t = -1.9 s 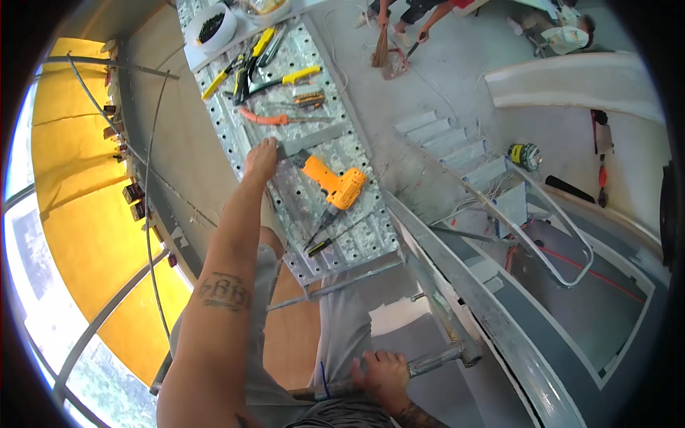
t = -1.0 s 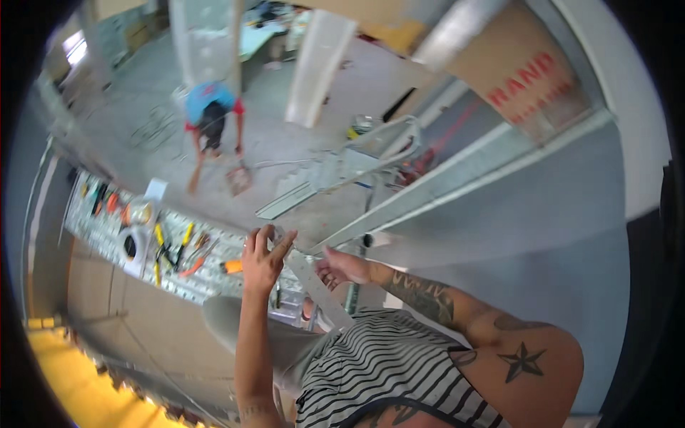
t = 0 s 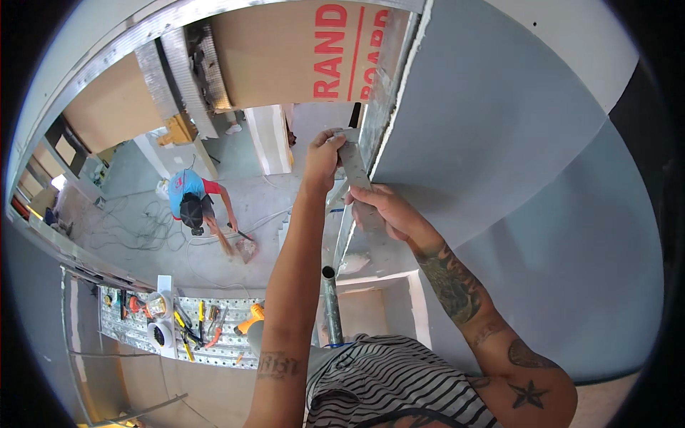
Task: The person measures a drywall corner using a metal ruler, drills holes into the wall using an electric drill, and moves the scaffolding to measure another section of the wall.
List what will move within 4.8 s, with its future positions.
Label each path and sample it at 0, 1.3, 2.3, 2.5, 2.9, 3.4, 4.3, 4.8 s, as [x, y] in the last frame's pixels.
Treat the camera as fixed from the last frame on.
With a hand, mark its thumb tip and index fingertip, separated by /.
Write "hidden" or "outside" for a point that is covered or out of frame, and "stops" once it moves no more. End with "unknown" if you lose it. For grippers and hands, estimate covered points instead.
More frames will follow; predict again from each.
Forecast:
metal L-shaped square ruler: [356, 174] [347, 200] [366, 193] [363, 197] [347, 201] [351, 196] [346, 210] [344, 211]
left hand: [341, 131]/[341, 127] [344, 133]/[340, 128] [352, 127]/[349, 122] [346, 129]/[341, 121] [339, 127]/[339, 127] [340, 117]/[346, 121] [330, 125]/[347, 121] [325, 114]/[346, 111]
right hand: [355, 187]/[348, 199] [415, 126]/[429, 123] [371, 141]/[366, 129] [374, 138]/[373, 138] [355, 137]/[351, 136] [356, 133]/[346, 133] [361, 154]/[354, 144] [359, 146]/[350, 133]

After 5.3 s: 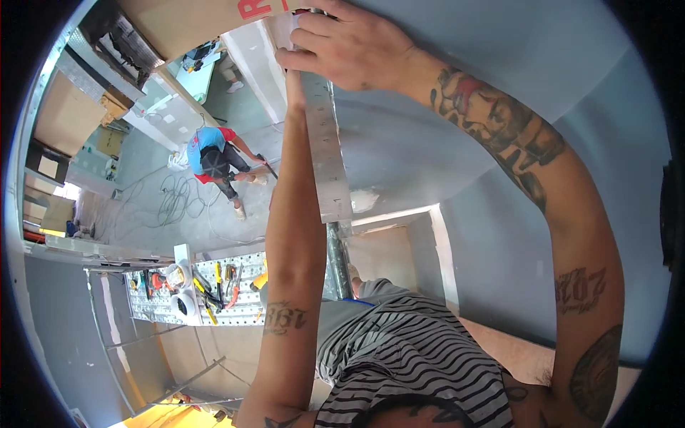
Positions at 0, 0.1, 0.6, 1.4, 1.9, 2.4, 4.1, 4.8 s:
metal L-shaped square ruler: [323, 144] [325, 147] [335, 134] [405, 79] [262, 208] [182, 321] [242, 300] [242, 300]
left hand: [294, 38]/[324, 30] [294, 37]/[324, 29] [298, 32]/[329, 24] [352, 32]/[361, 26] [235, 168]/[247, 149] [175, 301]/[170, 294] [186, 309]/[186, 312] [176, 314]/[176, 315]
right hand: [309, 60]/[309, 45] [311, 61]/[311, 45] [306, 52]/[276, 38] [387, 8]/[347, 4] [366, 65]/[345, 60] [327, 262]/[326, 258] [341, 261]/[339, 259] [348, 262]/[347, 260]

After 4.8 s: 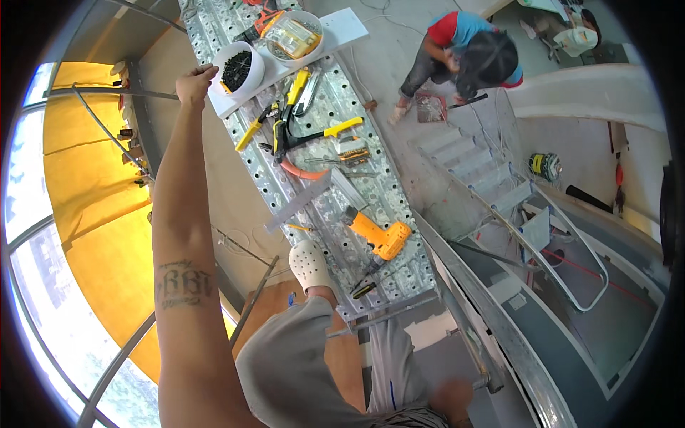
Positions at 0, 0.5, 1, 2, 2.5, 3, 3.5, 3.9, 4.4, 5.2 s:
orange cordless drill: [385, 240] [385, 240] [392, 232] outside outside outside outside outside outside [370, 266]
small black screw: hidden hidden hidden hidden outside outside outside hidden hidden [449, 221]
left hand: [218, 66]/[215, 65] [357, 262]/[355, 263] [381, 269]/[380, 266] outside outside outside outside outside outside [400, 252]/[396, 231]
right hand: [441, 387]/[443, 384] [441, 385]/[442, 381] [441, 378]/[442, 376] outside outside outside outside outside outside [455, 367]/[458, 368]

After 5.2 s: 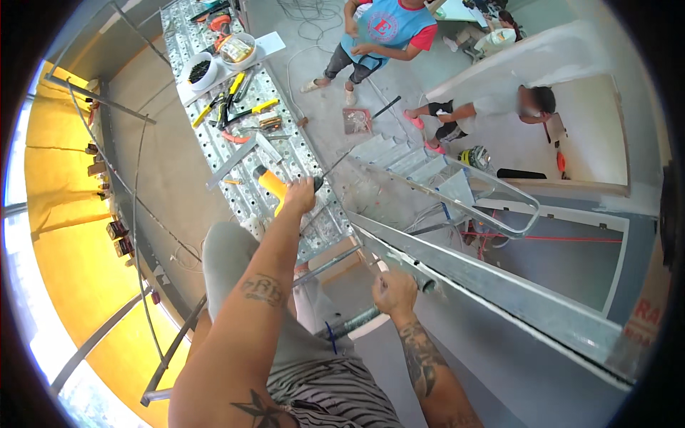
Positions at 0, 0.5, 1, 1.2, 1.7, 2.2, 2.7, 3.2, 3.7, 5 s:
metal L-shaped square ruler: [239, 155] [239, 155] [248, 153] [254, 151] [322, 136] [471, 308] [548, 324] [531, 313] [524, 326] [532, 295]
orange cordless drill: [286, 192] [279, 211] [288, 212] stops
small black screw: [347, 154] [335, 177] [338, 174] [338, 174] hidden hidden hidden hidden hidden hidden
left hand: [314, 191]/[309, 175] [305, 213]/[302, 198] [241, 164]/[236, 159] [239, 158]/[237, 155] [310, 148]/[313, 135] [454, 261]/[458, 237] [561, 297]/[566, 251] [545, 291]/[551, 271] [542, 304]/[554, 286] [550, 307]/[559, 280]
right hand: [380, 277]/[383, 279] [382, 286]/[384, 285] [385, 288]/[386, 285] [384, 285]/[386, 284] [378, 275]/[382, 277] [374, 276]/[377, 268] [581, 399]/[581, 404] [597, 380]/[601, 382] [595, 367]/[597, 367] [578, 251]/[582, 243]

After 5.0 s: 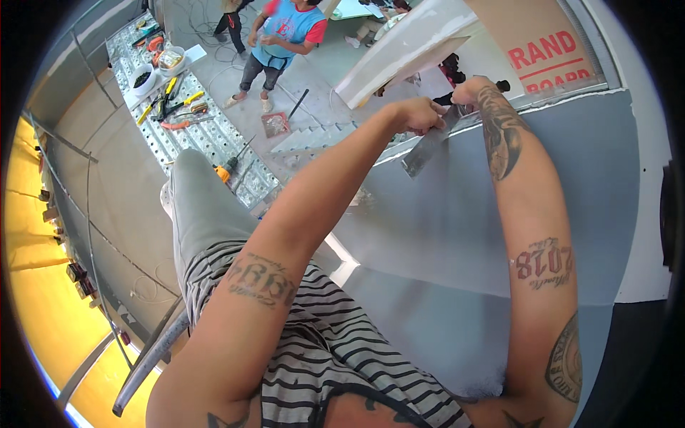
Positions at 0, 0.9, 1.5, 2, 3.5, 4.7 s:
metal L-shaped square ruler: [431, 139] [432, 136] [429, 134] [425, 130] [431, 135] [409, 106]
left hand: [444, 126]/[445, 114] [428, 132]/[426, 124] [422, 143]/[424, 131] [425, 141]/[426, 144] [439, 134]/[428, 123] [409, 111]/[412, 113]
right hand: [457, 98]/[462, 98] [457, 98]/[462, 99] [455, 98]/[464, 101] [454, 98]/[459, 81] [447, 102]/[464, 103] [462, 135]/[477, 117]

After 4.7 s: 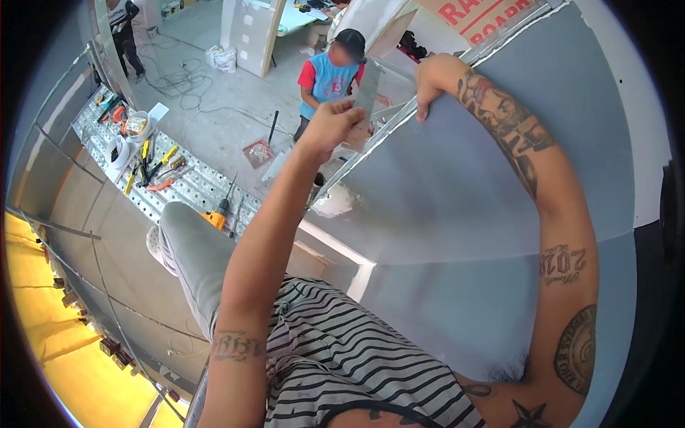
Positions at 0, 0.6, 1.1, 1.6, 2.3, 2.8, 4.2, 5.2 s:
metal L-shaped square ruler: [365, 102] [198, 169] [190, 182] stops
orange cordless drill: [215, 218] [215, 218] [215, 218] [195, 178] [201, 106] [280, 202] [358, 236] [361, 236]
small black screw: hidden hidden [240, 180] [242, 184] [290, 156] [371, 117] [411, 124] [412, 121]
left hand: [365, 108]/[370, 108] [207, 189]/[203, 183] [192, 204]/[190, 203] [207, 228]/[213, 213] [225, 182]/[232, 160] [271, 215]/[285, 225] [368, 242]/[352, 194] [371, 230]/[366, 193]
right hand: [427, 113]/[438, 89] [444, 115]/[428, 78] [477, 133]/[451, 90] [478, 136]/[450, 96] [453, 136]/[426, 94] [432, 124]/[419, 88] [429, 118]/[412, 79] [431, 116]/[430, 94]

